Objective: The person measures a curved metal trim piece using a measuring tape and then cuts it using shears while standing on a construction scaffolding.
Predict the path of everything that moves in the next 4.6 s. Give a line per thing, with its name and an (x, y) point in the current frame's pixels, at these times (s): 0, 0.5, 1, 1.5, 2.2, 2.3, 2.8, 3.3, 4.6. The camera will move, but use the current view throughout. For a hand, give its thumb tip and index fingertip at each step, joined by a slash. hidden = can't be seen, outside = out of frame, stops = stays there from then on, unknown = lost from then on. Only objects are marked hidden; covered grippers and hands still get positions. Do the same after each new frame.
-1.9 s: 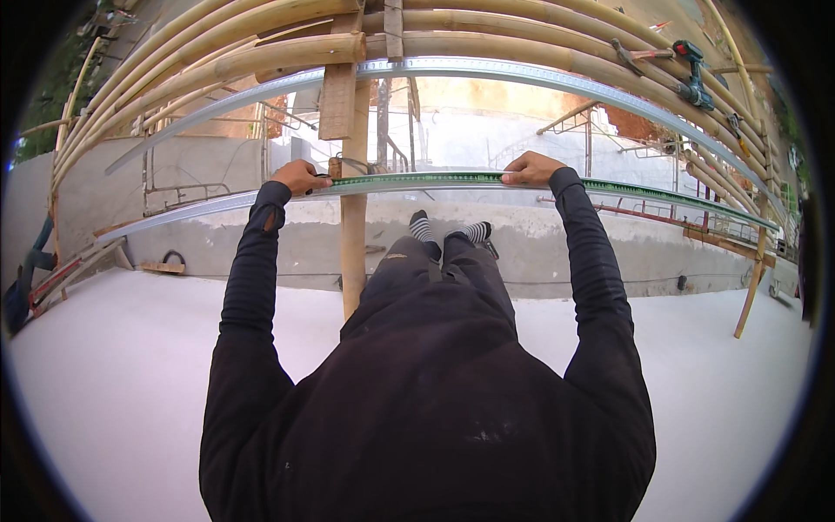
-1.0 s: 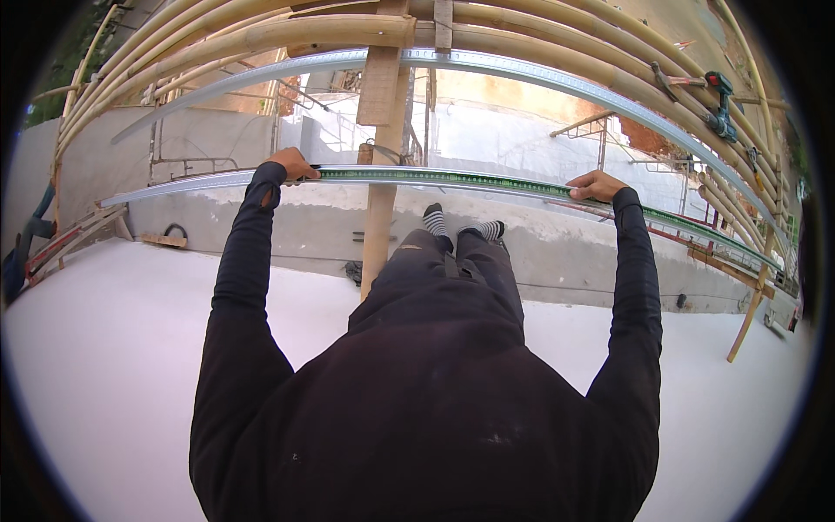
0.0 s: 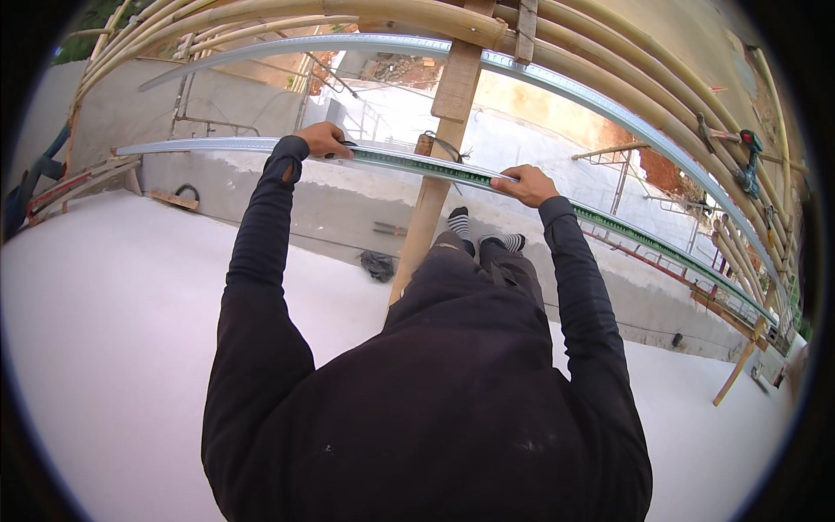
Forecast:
green measuring tape: (475, 179) (450, 174) (437, 169) (438, 169) (438, 169) (438, 170) (444, 169) (447, 169) (478, 179)
left hand: (351, 156)/(335, 153) (291, 153)/(278, 153) (286, 146)/(273, 148) (288, 149)/(273, 144) (289, 146)/(276, 146) (291, 146)/(280, 146) (311, 148)/(303, 144) (314, 148)/(307, 142) (307, 151)/(303, 142)

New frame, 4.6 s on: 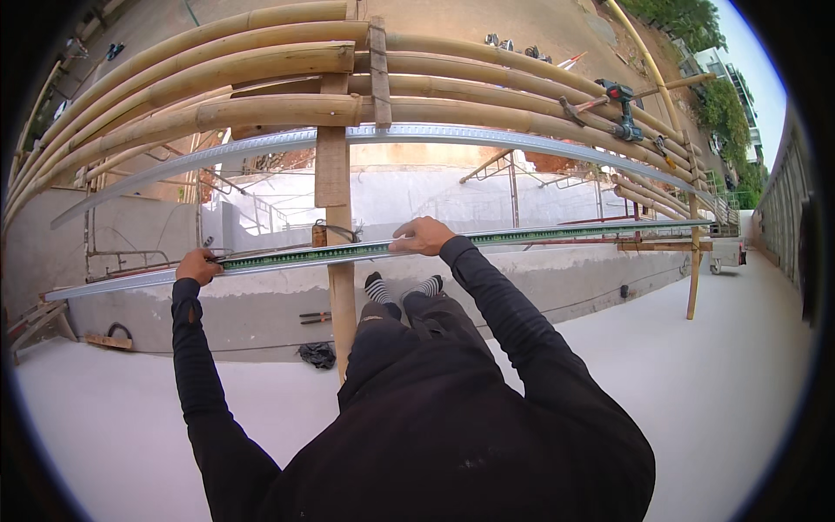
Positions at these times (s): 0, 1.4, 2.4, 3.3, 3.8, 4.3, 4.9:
green measuring tape: (378, 248) (325, 250) (339, 252) (384, 249) (417, 249) (428, 249) (432, 246)
right hand: (391, 249)/(398, 239) (343, 250)/(345, 234) (237, 270)/(255, 261) (234, 271)/(248, 261) (233, 274)/(245, 263) (248, 275)/(256, 259) (336, 255)/(343, 249)

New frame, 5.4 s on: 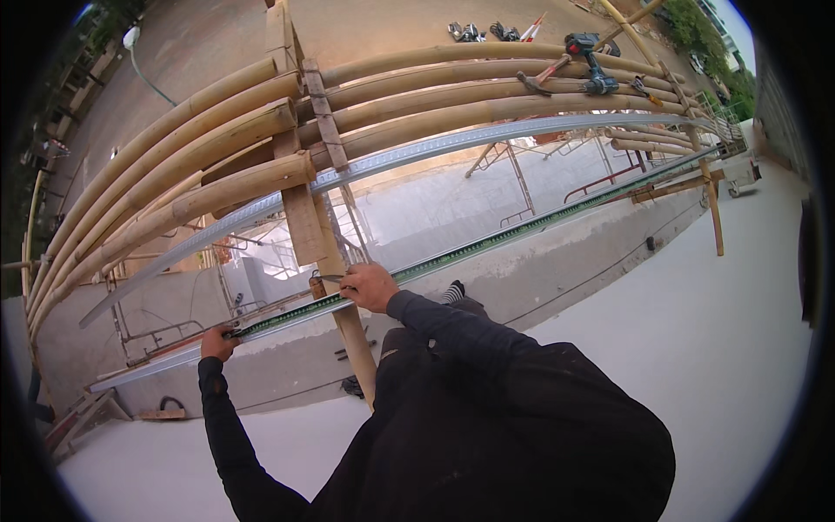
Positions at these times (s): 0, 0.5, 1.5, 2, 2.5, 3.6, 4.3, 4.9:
green measuring tape: (417, 270) (344, 293) (347, 291) (335, 293) (325, 294) (337, 290) (350, 290) (448, 252)
right hand: (344, 293)/(347, 291) (357, 285)/(361, 282) (356, 281)/(361, 279) (358, 279)/(363, 275) (357, 276)/(364, 272) (357, 278)/(361, 275) (358, 286)/(364, 285) (345, 292)/(353, 288)

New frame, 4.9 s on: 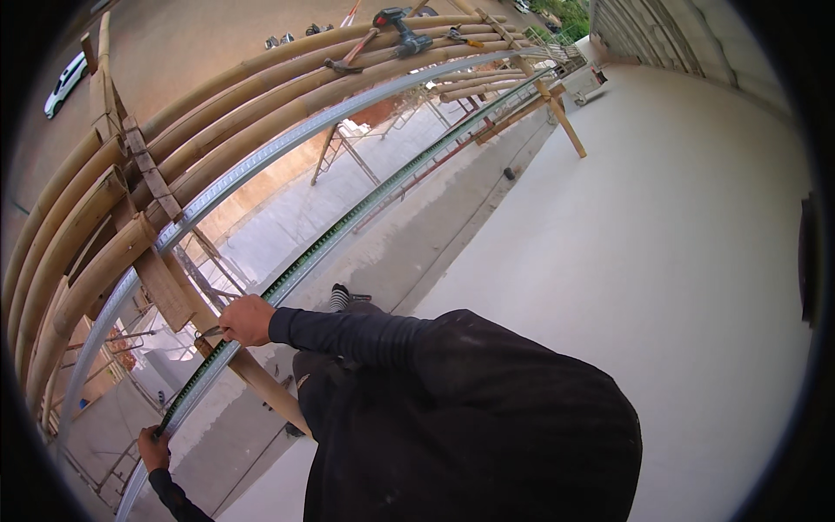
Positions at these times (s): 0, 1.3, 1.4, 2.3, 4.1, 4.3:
green measuring tape: (307, 257) (354, 197) (347, 190) (437, 138) (426, 201) (435, 186)
left hand: (163, 436)/(156, 430) (221, 332)/(215, 329) (224, 325)/(219, 328) (341, 225)/(333, 238) (415, 251)/(419, 269) (408, 245)/(411, 264)
right hand: (229, 339)/(234, 333) (225, 320)/(224, 314) (228, 314)/(229, 307) (365, 202)/(372, 198) unknown

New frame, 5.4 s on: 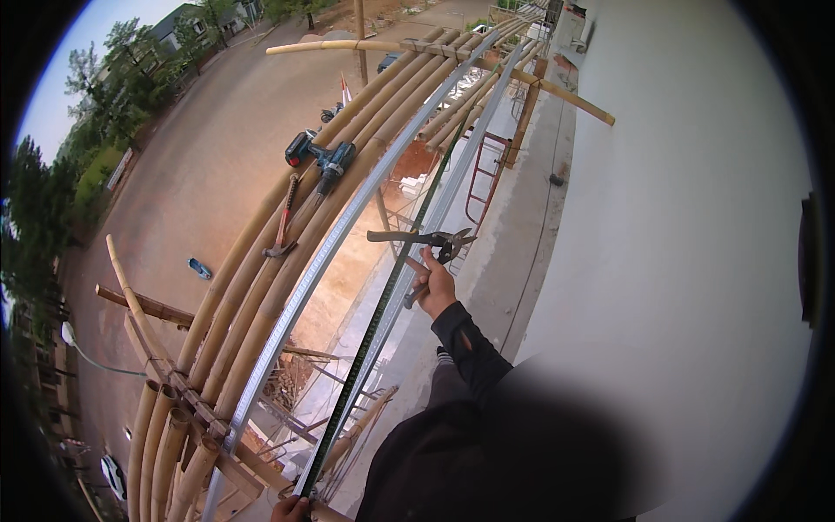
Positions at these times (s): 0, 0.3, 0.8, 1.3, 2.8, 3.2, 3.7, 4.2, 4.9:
green measuring tape: (385, 300) (376, 340) (374, 359) (378, 359) (414, 361) (419, 358) (419, 335) (416, 322) (426, 318)
yellow-handled metal shears: (436, 247) (405, 307) (400, 329) (406, 323) (434, 332) (440, 325) (451, 290) (457, 260) (480, 256)
left hand: (304, 499)/(313, 508) outside outside outside outside outside outside outside outside
right hand: (428, 248)/(419, 250) (406, 283)/(401, 283) (398, 283)/(396, 284) (411, 280)/(410, 283) (436, 279)/(435, 283) (444, 272)/(447, 271) (449, 237)/(451, 238) (449, 212)/(452, 215) (458, 216)/(460, 218)

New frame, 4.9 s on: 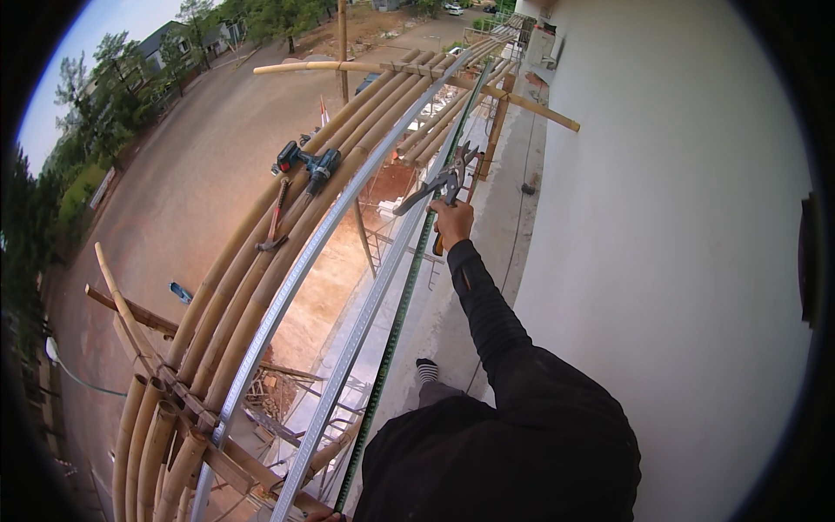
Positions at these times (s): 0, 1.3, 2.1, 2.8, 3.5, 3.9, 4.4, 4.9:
green measuring tape: (408, 287) (397, 315) (360, 345) (352, 355) (374, 326) (381, 318) (357, 359) (349, 371)
yellow-handled metal shears: (447, 184) (442, 199) (482, 259) (372, 356) (392, 328) (414, 291) (425, 274) (406, 318)
left hand: (337, 515)/(341, 517) (314, 509)/(322, 515) (302, 489)/(310, 496) (296, 476)/(286, 465) (302, 486)/(293, 474) (307, 481)/(297, 467) (304, 475)/(300, 469) (305, 474)/(298, 467)
right hand: (434, 202)/(435, 204) (433, 214)/(443, 226) (465, 256)/(465, 260) (349, 354)/(356, 364) (368, 330)/(378, 338) (398, 283)/(404, 290) (409, 258)/(414, 272) (382, 307)/(395, 321)

